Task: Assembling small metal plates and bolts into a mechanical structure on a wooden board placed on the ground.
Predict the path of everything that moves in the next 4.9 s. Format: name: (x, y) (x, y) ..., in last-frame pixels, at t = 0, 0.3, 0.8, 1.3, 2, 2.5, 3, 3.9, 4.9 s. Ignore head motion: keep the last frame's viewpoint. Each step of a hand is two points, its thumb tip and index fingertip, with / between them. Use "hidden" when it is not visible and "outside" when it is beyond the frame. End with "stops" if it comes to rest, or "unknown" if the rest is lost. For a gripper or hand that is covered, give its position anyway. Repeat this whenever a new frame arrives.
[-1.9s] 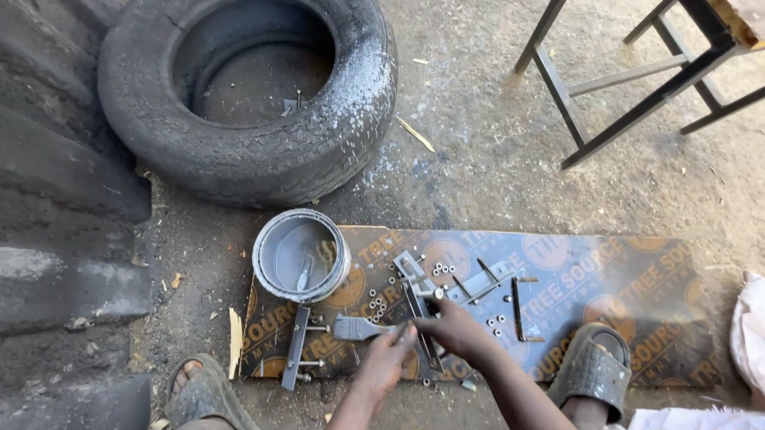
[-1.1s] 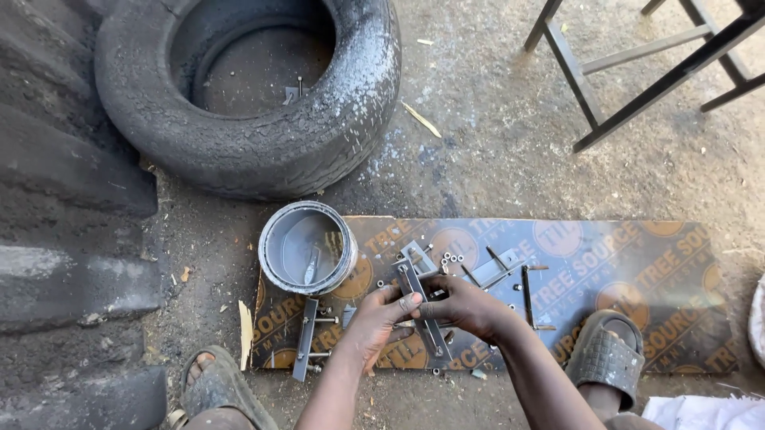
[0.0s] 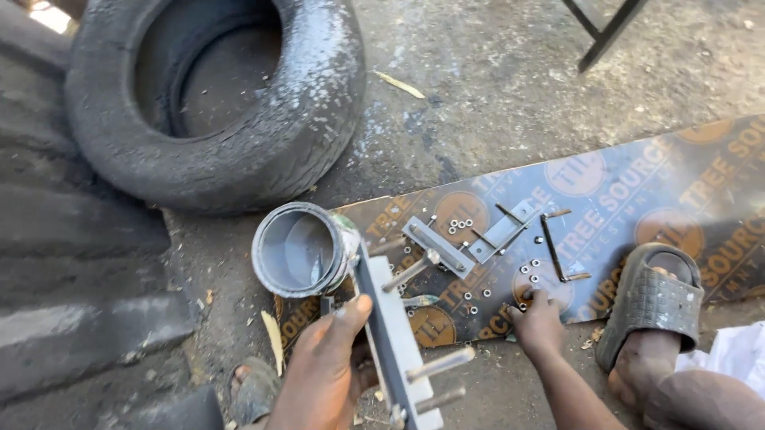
grey metal bracket assembly with long bolts: (392, 340) (390, 334) (387, 333) (378, 329) (333, 318) (320, 298) (348, 289) (337, 293) (341, 301)
steel hex nut: hidden hidden hidden hidden (600, 122) (423, 263) (441, 274) (428, 281) (434, 305)
left hand: (366, 291)/(395, 309) (372, 291)/(398, 306) (364, 298)/(387, 307) (346, 297)/(374, 295) (280, 285)/(324, 290) (278, 272)/(321, 279) (316, 263)/(354, 276) (306, 265)/(344, 283) (315, 269)/(353, 292)
right hand: (515, 307)/(534, 299) (540, 307)/(558, 305) (550, 307)/(556, 308) (548, 308)/(553, 312) (602, 150)/(589, 122) (427, 281)/(441, 270) (441, 287)/(457, 285) (428, 296)/(415, 268) (418, 299)/(460, 326)

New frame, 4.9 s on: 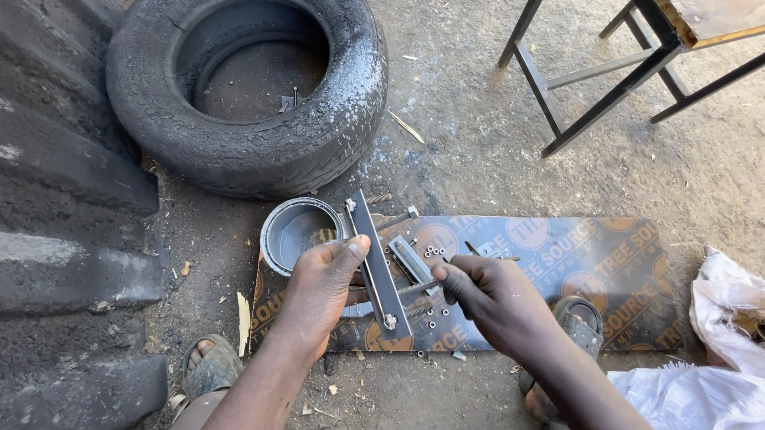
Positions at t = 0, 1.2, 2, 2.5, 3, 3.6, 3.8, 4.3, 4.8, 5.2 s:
grey metal bracket assembly with long bolts: (377, 264) (379, 266) (365, 258) (371, 252) (367, 249) (371, 255) stops
steel hex nut: (440, 279) (440, 281) (424, 271) (432, 262) (430, 258) (435, 261) (434, 252) stops
left hand: (366, 236)/(384, 261) (370, 239)/(384, 259) (355, 234)/(371, 247) (356, 234)/(374, 241) (354, 234)/(372, 238) (357, 234)/(378, 242) (353, 231)/(375, 240) (355, 231)/(378, 243) (355, 231)/(375, 246) (350, 229)/(370, 245)
right hand: (432, 272)/(453, 298) (434, 290)/(441, 264) (491, 247)/(477, 244) (438, 275)/(434, 272) (435, 288)/(442, 284) (436, 276)/(434, 296) (444, 274)/(432, 284) (440, 281)/(443, 296) (441, 273)/(447, 300) (434, 289)/(425, 288)

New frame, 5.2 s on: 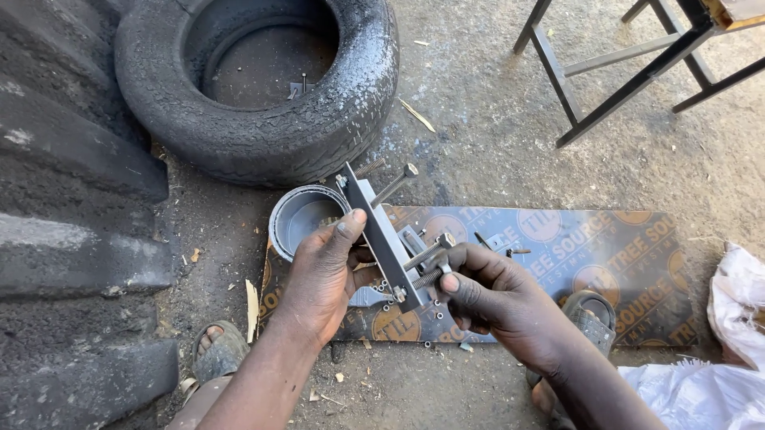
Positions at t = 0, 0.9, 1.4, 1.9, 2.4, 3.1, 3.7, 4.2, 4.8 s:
grey metal bracket assembly with long bolts: (382, 238) (383, 242) (385, 240) (394, 248) (389, 251) (394, 284) (435, 310) (431, 310) (420, 307)
steel hex nut: (446, 241) (448, 247) (449, 246) (451, 248) (444, 243) (449, 296) (489, 350) (479, 357) (469, 351)
steel hex nut: (446, 271) (444, 277) (446, 277) (453, 271) (443, 265) (440, 314) (472, 364) (460, 364) (450, 361)
steel hex nut: hidden hidden hidden hidden hidden (472, 232) (482, 247) (481, 254) (470, 246)
left hand: (359, 215)/(379, 232) (362, 217)/(383, 235) (363, 217)/(381, 229) (381, 228)/(390, 236) (373, 230)/(386, 236) (383, 264)/(398, 260) (434, 289)/(452, 284) (435, 294)/(451, 277) (424, 289)/(440, 279)
right hand: (445, 277)/(435, 276) (441, 292)/(445, 290) (440, 288)/(446, 289) (482, 264)/(492, 270) (472, 319)/(468, 315) (470, 235)/(469, 230) (483, 254)/(477, 239) (481, 242)/(463, 267) (466, 255)/(453, 237)

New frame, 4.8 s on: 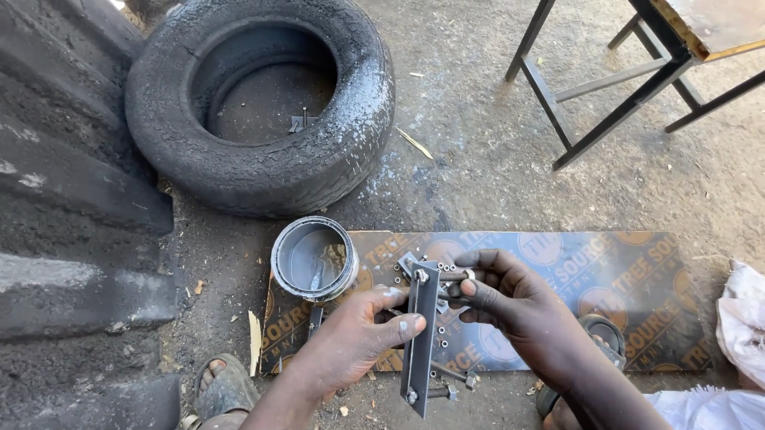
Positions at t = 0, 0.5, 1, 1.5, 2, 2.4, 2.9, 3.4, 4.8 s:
grey metal bracket assembly with long bolts: (421, 337) (420, 338) (420, 341) (419, 343) (419, 340) (420, 343) (406, 314) (388, 322) (425, 361)
left hand: (424, 319)/(440, 308) (424, 318)/(437, 313) (424, 320)/(438, 317) (423, 322)/(433, 326) (423, 321)/(434, 322) (425, 321)/(440, 317) (401, 295)/(402, 292) (402, 315)/(414, 328) (419, 343)/(421, 350)
right hand: (465, 284)/(452, 266) (465, 275)/(462, 295) (467, 274)/(471, 296) (468, 273)/(474, 300) (462, 284)/(462, 296) (466, 271)/(464, 300) (428, 305)/(438, 295) (406, 357)/(399, 319) (436, 330)/(429, 329)

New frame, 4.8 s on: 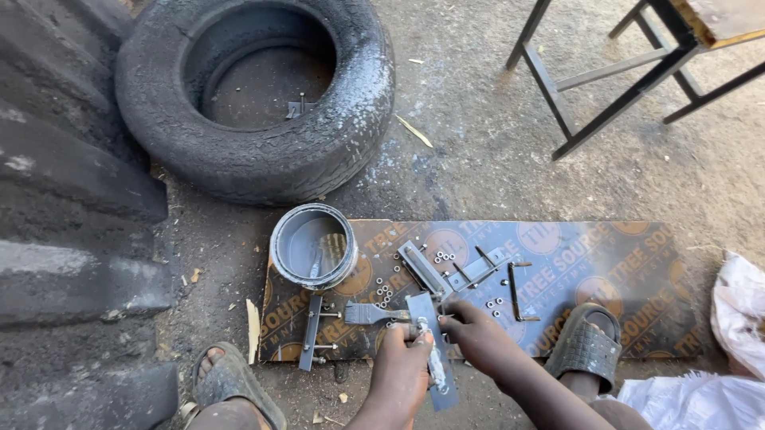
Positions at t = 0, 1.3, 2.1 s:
grey metal bracket assembly with long bolts: (430, 350) (397, 282) (356, 286)
left hand: (424, 332)/(426, 339) (402, 287)/(389, 300) (345, 258)/(321, 259)
right hand: (441, 320)/(433, 319) (419, 319)/(409, 281) (416, 271)/(422, 239)

